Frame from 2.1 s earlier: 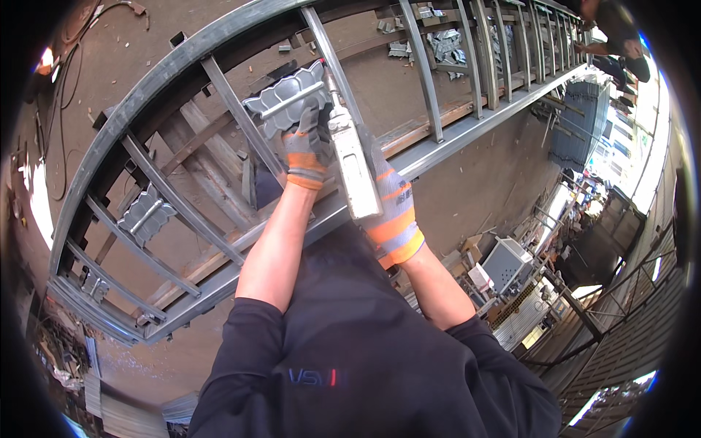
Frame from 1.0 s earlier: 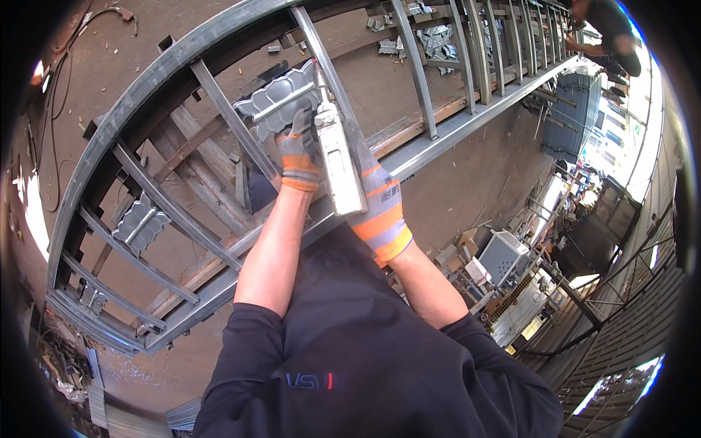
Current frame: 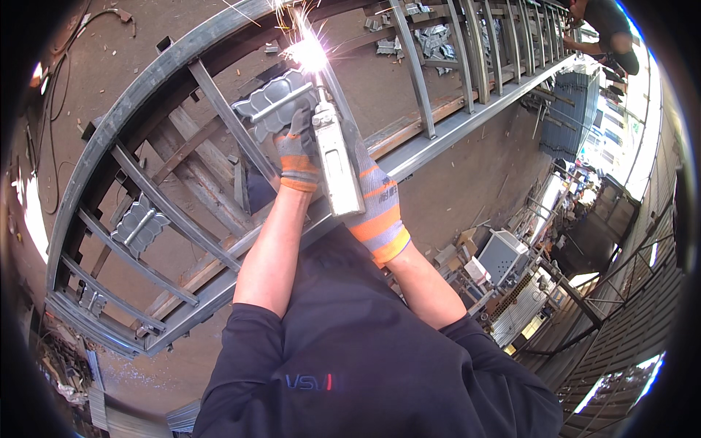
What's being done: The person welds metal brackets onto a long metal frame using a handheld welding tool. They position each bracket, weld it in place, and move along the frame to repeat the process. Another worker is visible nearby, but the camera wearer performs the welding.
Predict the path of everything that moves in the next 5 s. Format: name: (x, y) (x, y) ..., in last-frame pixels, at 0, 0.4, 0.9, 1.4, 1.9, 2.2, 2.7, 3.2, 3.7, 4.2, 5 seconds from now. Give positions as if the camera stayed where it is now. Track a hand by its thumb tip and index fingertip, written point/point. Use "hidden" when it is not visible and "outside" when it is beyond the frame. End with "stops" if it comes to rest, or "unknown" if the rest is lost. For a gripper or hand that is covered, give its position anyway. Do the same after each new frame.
white handheld welding gun: (336, 162) (337, 162) (344, 178) (354, 200) (350, 199) (349, 199) (350, 199) (350, 199) (356, 210) (322, 172) (323, 173)
left hand: (292, 112)/(301, 106) (293, 112)/(301, 103) (291, 110)/(302, 102) (295, 103)/(299, 96) (293, 103)/(302, 99) (310, 111)/(305, 103) (303, 112)/(303, 99) (293, 105)/(299, 100) (264, 173)/(236, 148) (252, 137)/(256, 133) (242, 141)/(247, 133)
right hand: (337, 183)/(334, 156) (337, 183)/(333, 157) (346, 202)/(344, 178) (352, 217)/(352, 199) (348, 215)/(349, 195) (348, 215)/(348, 194) (347, 216)/(349, 193) (346, 212)/(349, 192) (351, 226)/(355, 177) (324, 200)/(316, 145) (326, 199)/(316, 146)

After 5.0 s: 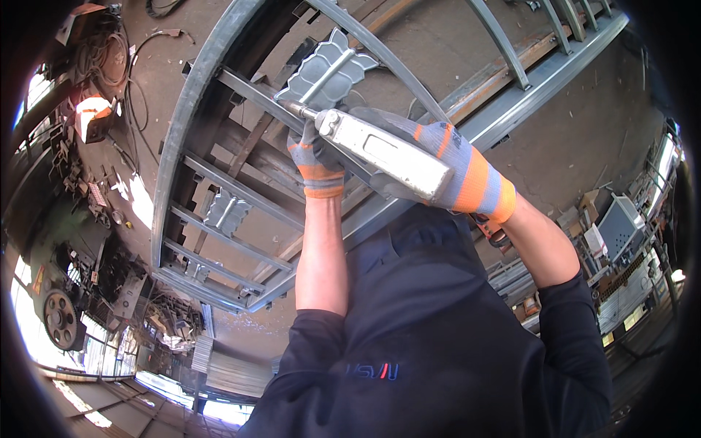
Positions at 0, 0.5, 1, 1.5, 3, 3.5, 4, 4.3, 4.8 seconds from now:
white handheld welding gun: (381, 151) (375, 140) (378, 135) (378, 140) (418, 160) (420, 157) (420, 161) (421, 163) (469, 161)
left hand: (310, 120)/(314, 110) (318, 116)/(317, 109) (320, 118)/(320, 110) (319, 121)/(319, 109) (332, 143)/(344, 143) (333, 141)/(346, 135) (332, 142)/(344, 136) (333, 144)/(344, 136) (343, 140)/(347, 137)
right hand: (388, 179)/(367, 122) (374, 174)/(352, 111) (381, 169)/(354, 102) (386, 172)/(356, 106) (429, 193)/(400, 141) (429, 193)/(399, 137) (430, 188)/(401, 141) (432, 187)/(399, 142) (469, 198)/(454, 140)

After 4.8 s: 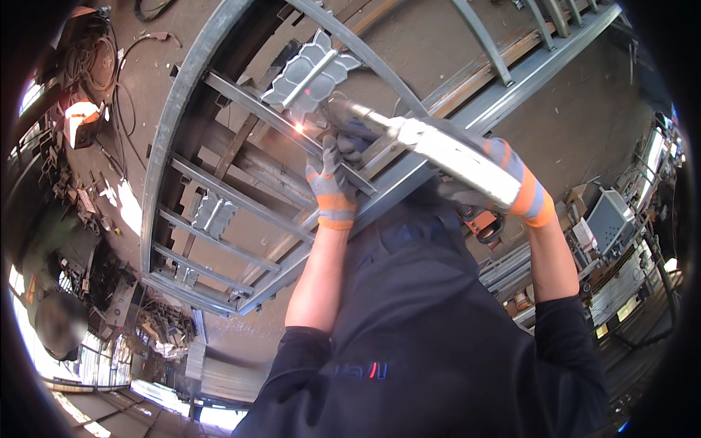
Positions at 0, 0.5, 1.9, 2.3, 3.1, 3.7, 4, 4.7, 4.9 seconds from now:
white handheld welding gun: (451, 157) (634, 192) (610, 165) (618, 165) (608, 127) (603, 125) (603, 127) (617, 150) (612, 130)
left hand: (327, 141)/(331, 137) (320, 133)/(298, 117) outside outside outside outside outside outside outside
right hand: (452, 193)/(436, 137) (618, 215)/(634, 161) (610, 177)/(612, 147) (617, 175)/(609, 141) (605, 148)/(603, 126) (602, 144)/(598, 133) (602, 144)/(596, 135) (612, 162)/(616, 131) (609, 146)/(609, 112)

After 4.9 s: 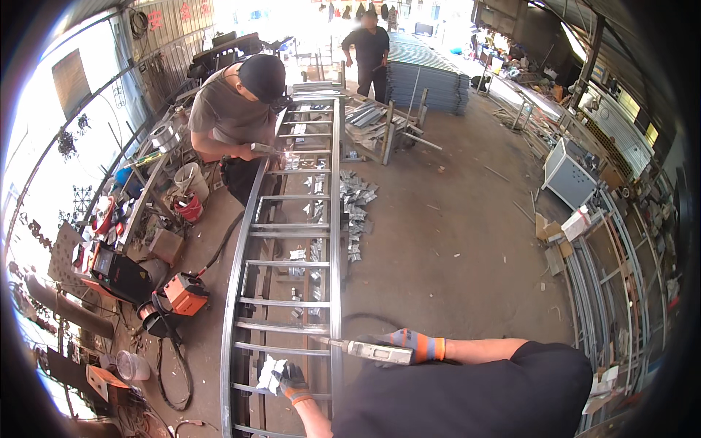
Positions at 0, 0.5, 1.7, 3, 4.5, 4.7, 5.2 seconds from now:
white handheld welding gun: (378, 351) (369, 345) (367, 351) (307, 358) (290, 375) stops
butterfly-shaped metal bracket: (271, 374) (268, 379) (278, 372) (286, 378) stops
left hand: (270, 371)/(277, 364) (268, 378)/(272, 370) (283, 366)/(283, 362) (297, 377)/(302, 374) (294, 378)/(298, 365) stops
right hand: (383, 363)/(368, 346) (382, 353)/(369, 342) (374, 368)/(350, 348) (317, 370)/(299, 359) (300, 383)/(281, 373) stops

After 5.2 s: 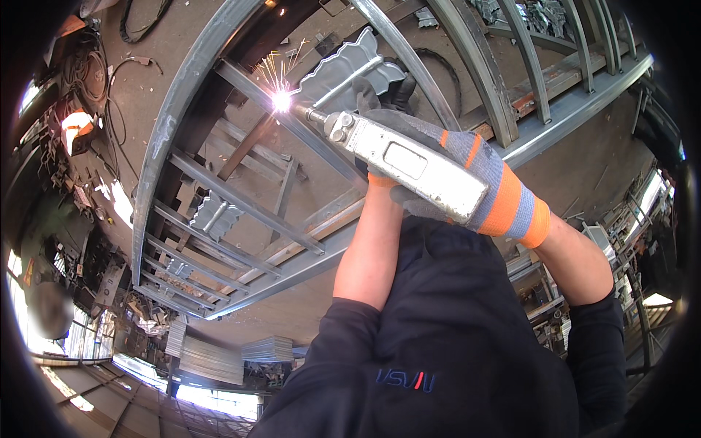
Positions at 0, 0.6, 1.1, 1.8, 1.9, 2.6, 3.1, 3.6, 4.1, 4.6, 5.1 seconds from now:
white handheld welding gun: (405, 163) (408, 165) (407, 164) (471, 207) (460, 207) (445, 185) (446, 187) (449, 189) (450, 192) (491, 168) (450, 148)
butterfly-shaped metal bracket: (344, 84) (344, 83) (345, 82) (346, 83) (346, 82) (344, 81) (343, 82) (341, 81) (340, 79) (349, 71) (367, 69)
left hand: (358, 100)/(381, 85) (359, 97)/(380, 82) (359, 95)/(376, 81) (362, 88)/(367, 70) (367, 85)/(371, 68) (376, 77)/(387, 65) (384, 76)/(395, 63) (402, 76)/(405, 66) (386, 70)/(396, 61) (398, 63)/(398, 68) (410, 68)/(416, 65)
right hand: (405, 207)/(386, 126) (411, 211)/(392, 125) (408, 207)/(389, 124) (462, 247)/(447, 177) (455, 250)/(440, 177) (446, 232)/(425, 168) (446, 233)/(427, 170) (447, 229)/(426, 168) (450, 230)/(432, 167) (476, 199)/(478, 163) (432, 179)/(431, 158)

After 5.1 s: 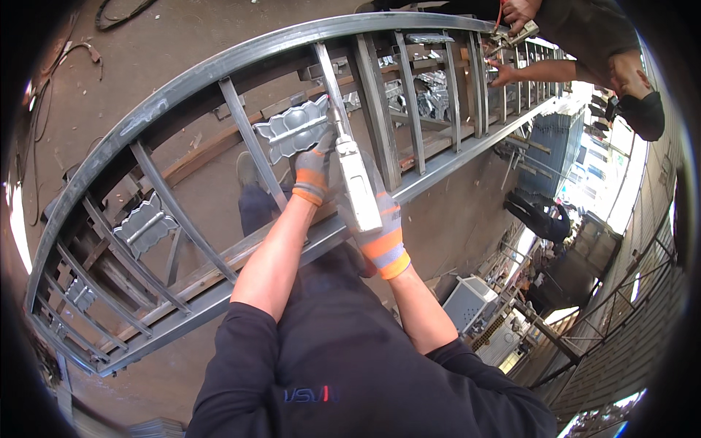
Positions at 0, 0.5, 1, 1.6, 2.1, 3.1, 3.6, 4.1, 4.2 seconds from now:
white handheld welding gun: (357, 185) (347, 189) (345, 188) (349, 188) (349, 188) (363, 233) (355, 225) stops
left hand: (325, 134)/(328, 134) (331, 154)/(334, 144) (326, 143)/(328, 137) (325, 138)/(326, 133) (321, 138)/(325, 132) (332, 134)/(320, 123) (332, 162)/(343, 163) stops
right hand: (343, 208)/(343, 192) (335, 206)/(343, 182) (335, 208)/(343, 181) (339, 209)/(343, 186) (339, 211)/(338, 193) (348, 248)/(353, 230) (343, 240)/(352, 215) (340, 236)/(345, 222) (340, 236)/(345, 222)

